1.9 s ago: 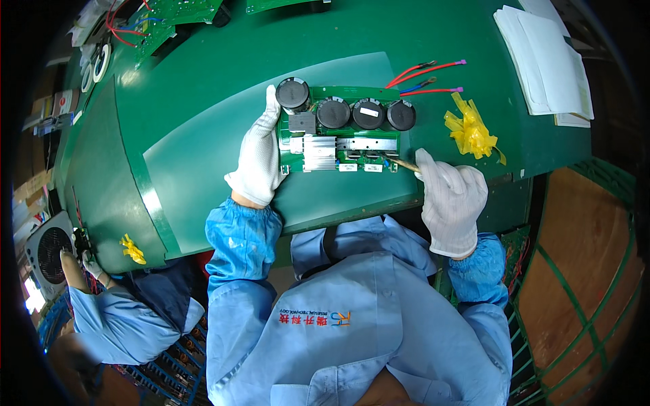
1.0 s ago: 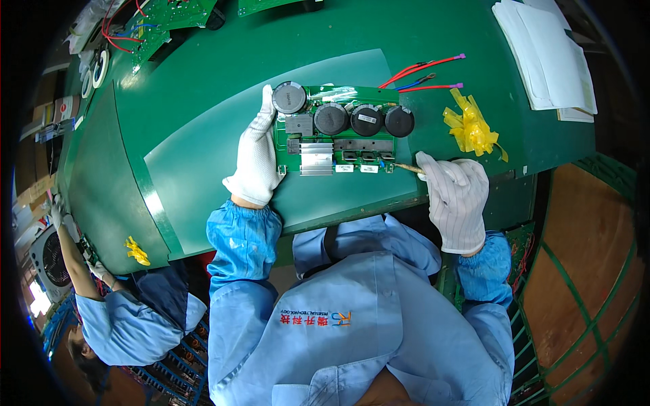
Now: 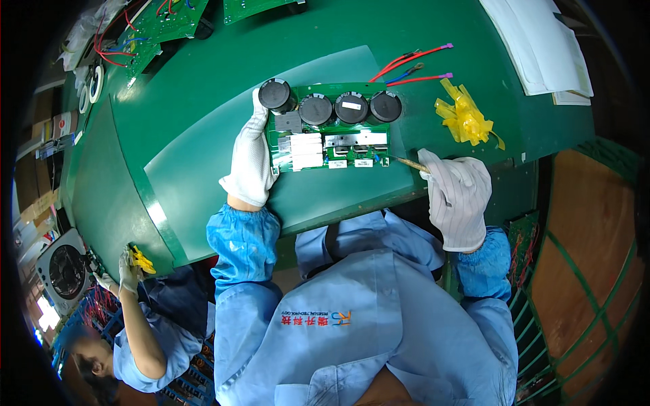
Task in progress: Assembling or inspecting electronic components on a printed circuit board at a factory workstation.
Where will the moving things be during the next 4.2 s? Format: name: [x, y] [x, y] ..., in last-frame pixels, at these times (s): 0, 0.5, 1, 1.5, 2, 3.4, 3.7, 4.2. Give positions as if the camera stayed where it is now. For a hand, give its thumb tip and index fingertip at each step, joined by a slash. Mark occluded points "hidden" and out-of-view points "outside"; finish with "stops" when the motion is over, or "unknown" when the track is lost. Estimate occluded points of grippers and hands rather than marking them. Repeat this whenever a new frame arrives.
green circuit board with capacitors and wires: [329, 126] [329, 126] [331, 127] [331, 127] [330, 129] [285, 132] [282, 134] [325, 148]
tape-wrapped blade tool: [412, 164] [394, 156] [393, 157] [399, 159] [417, 160] [437, 166] [442, 151] [456, 180]
left hand: [258, 102]/[284, 99] [255, 103]/[280, 97] [256, 102]/[281, 95] [257, 103]/[281, 93] [246, 97]/[279, 85] [188, 131]/[210, 113] [192, 129]/[218, 111] [241, 140]/[261, 131]
right hand: [432, 173]/[427, 153] [416, 166]/[414, 146] [417, 164]/[413, 145] [426, 171]/[419, 147] [432, 173]/[430, 150] [451, 179]/[453, 160] [443, 170]/[445, 146] [430, 166]/[435, 141]

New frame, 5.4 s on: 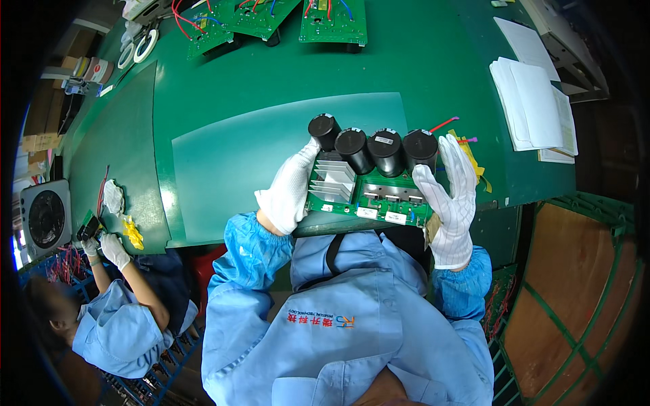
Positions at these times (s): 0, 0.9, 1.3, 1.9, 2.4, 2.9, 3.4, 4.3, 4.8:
tape-wrapped blade tool: hidden [457, 174] [444, 163] [443, 160] [440, 158] [447, 164] [463, 196] [399, 248] [396, 247]
left hand: [316, 134]/[338, 145] [285, 124]/[319, 143] [310, 119]/[363, 133] [310, 123]/[351, 130] [310, 118]/[359, 130] [307, 121]/[352, 130] [308, 120]/[352, 131] [309, 122]/[354, 139] [310, 122]/[355, 139]
right hand: [408, 196]/[411, 165] [431, 188]/[426, 177] [422, 184]/[418, 159] [420, 171]/[420, 161] [419, 165]/[413, 161] [422, 165]/[413, 163] [447, 184]/[433, 171] [388, 247]/[388, 230] [385, 249]/[382, 228]

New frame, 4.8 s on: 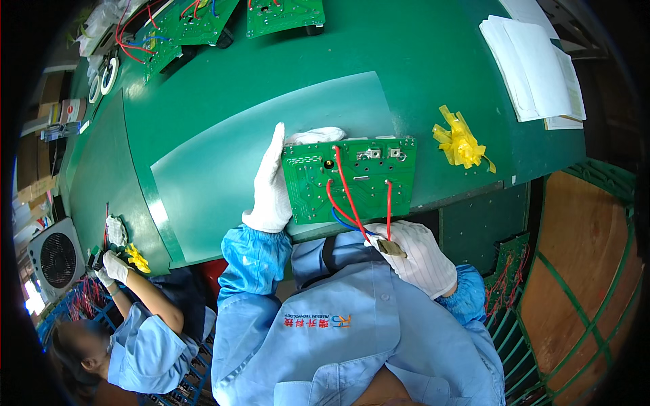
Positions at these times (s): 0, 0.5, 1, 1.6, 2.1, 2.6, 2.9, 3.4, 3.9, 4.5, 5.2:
green circuit board with capacitors and wires: [348, 180] [349, 180] [352, 180] [207, 164] [135, 204] stops
tape-wrapped blade tool: [390, 248] [388, 246] [387, 241] [462, 193] [406, 197] [426, 207] [479, 218] hidden hidden hidden [518, 246]
green circuit board with capacitors and wires: hidden hidden hidden hidden hidden hidden [519, 257] [519, 257] [519, 257] [519, 257] [500, 238]
green circuit board with capacitors and wires: hidden hidden hidden hidden hidden hidden [505, 297] [505, 297] [505, 287] [505, 277] [523, 262]
left hand: [274, 128]/[328, 137] [275, 128]/[330, 138] [274, 127]/[332, 136] [150, 196]/[165, 170] [134, 233]/[126, 238] [255, 132]/[227, 100] [399, 167]/[412, 127] [420, 198]/[462, 174] [408, 190]/[459, 176] [404, 191]/[454, 175] [433, 200]/[462, 175]
right hand: [378, 250]/[373, 229] [378, 249]/[371, 228] [378, 243]/[372, 225] [439, 183]/[409, 171] [382, 192]/[374, 181] [415, 196]/[402, 188] [470, 218]/[467, 202] [483, 261]/[492, 260] [505, 263]/[518, 262] [494, 262]/[497, 261] [515, 249]/[512, 254]

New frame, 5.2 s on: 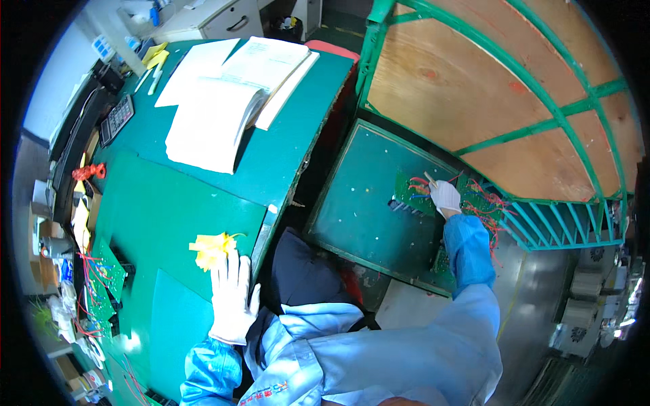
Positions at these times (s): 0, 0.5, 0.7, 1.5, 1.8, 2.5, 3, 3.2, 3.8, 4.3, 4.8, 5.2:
tape-wrapped blade tool: [431, 180] [340, 249] [176, 328] [169, 314] [154, 275] [155, 272] [119, 229] [112, 241] [101, 248] [159, 328] [194, 292] [181, 283]
green circuit board with capacitors and wires: [409, 198] [262, 217] [228, 262] [175, 348] [166, 341] [163, 331] [156, 378] [122, 396] [120, 370] [120, 378] stops
green circuit board with capacitors and wires: [432, 195] [285, 304] [144, 379] [164, 363] [157, 339] [178, 332] [130, 358] [104, 378] [111, 354] stops
green circuit board with capacitors and wires: [110, 272] [110, 272] [110, 272] [110, 272] [110, 272] [110, 272] [110, 272] [110, 272] [116, 274] [158, 350] [200, 358] [205, 347]
left hand: [256, 288]/[244, 258] [240, 273]/[196, 231] [157, 286]/[112, 247] [180, 351]/[187, 358] [169, 358]/[179, 350] [196, 302]/[167, 299] [127, 350]/[132, 351] [99, 375]/[104, 377] [106, 357]/[107, 360] [134, 356]/[120, 341] [231, 342]/[179, 328] [230, 348]/[216, 332]
right hand: [430, 186]/[435, 191] [353, 223]/[366, 233] [161, 298]/[147, 302] [169, 318]/[168, 299] [160, 296]/[170, 286] [157, 265]/[146, 265] [115, 238]/[114, 233] [112, 254]/[113, 251] [103, 261]/[113, 263] [153, 343]/[158, 333] [186, 300]/[189, 293] [177, 290]/[174, 268]

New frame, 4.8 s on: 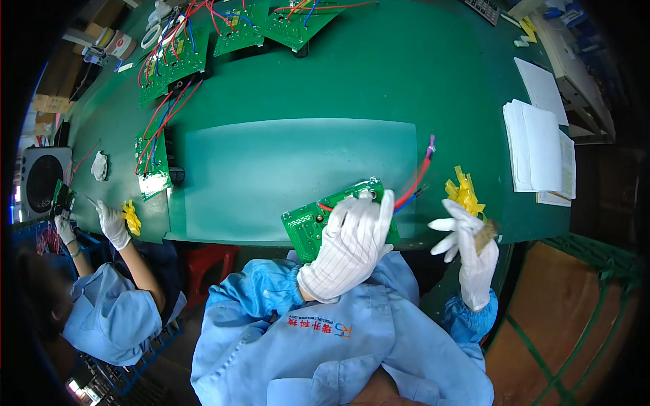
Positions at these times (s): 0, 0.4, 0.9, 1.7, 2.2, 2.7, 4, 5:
tape-wrapped blade tool: [484, 236] [474, 207] [421, 226] [411, 222] hidden hidden hidden hidden
green circuit board with capacitors and wires: [338, 223] [355, 221] [365, 213] [368, 213] [368, 209] [367, 207] [370, 207] [368, 197]
yellow tape strip: hidden [384, 211] [384, 211] [384, 211] [384, 211] [389, 206] [453, 157] hidden
left hand: [385, 253]/[390, 195] [377, 255]/[406, 243] [382, 250]/[404, 244] [385, 250]/[402, 246] [386, 251]/[404, 244] [386, 250]/[405, 242] [388, 249]/[405, 243] [367, 181]/[368, 157]
right hand: [465, 222]/[450, 206] [475, 210]/[474, 184] [422, 239]/[424, 213] [419, 231]/[408, 200] [434, 226]/[415, 198] [429, 225]/[406, 196] [467, 188]/[452, 158] [528, 211]/[525, 195]

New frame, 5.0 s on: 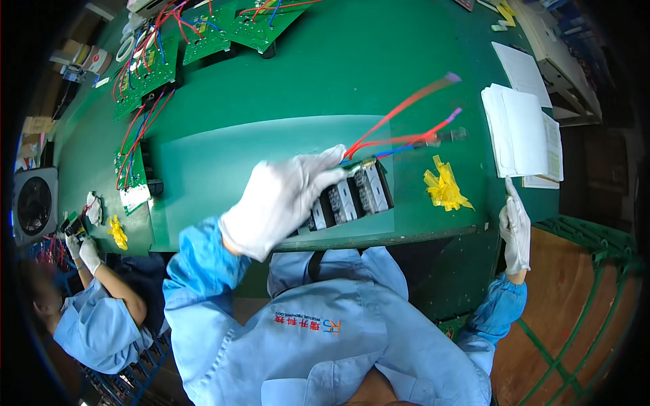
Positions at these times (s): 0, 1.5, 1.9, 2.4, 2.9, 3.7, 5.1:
tape-wrapped blade tool: hidden [394, 223] [379, 220] hidden hidden [395, 219] [460, 231]
green circuit board with capacitors and wires: [340, 198] [327, 190] [328, 192] [328, 191] [327, 192] [338, 189] [343, 185]
left hand: [338, 181]/[338, 156] [346, 219]/[358, 201] [345, 224]/[358, 213] [343, 230]/[359, 212] [344, 228]/[361, 212] [354, 230]/[362, 222] [296, 143]/[312, 131]
right hand: [512, 198]/[509, 182] [388, 229]/[392, 201] [385, 227]/[380, 201] [392, 227]/[376, 203] [392, 226]/[373, 206] [400, 233]/[374, 208] [451, 229]/[452, 212]

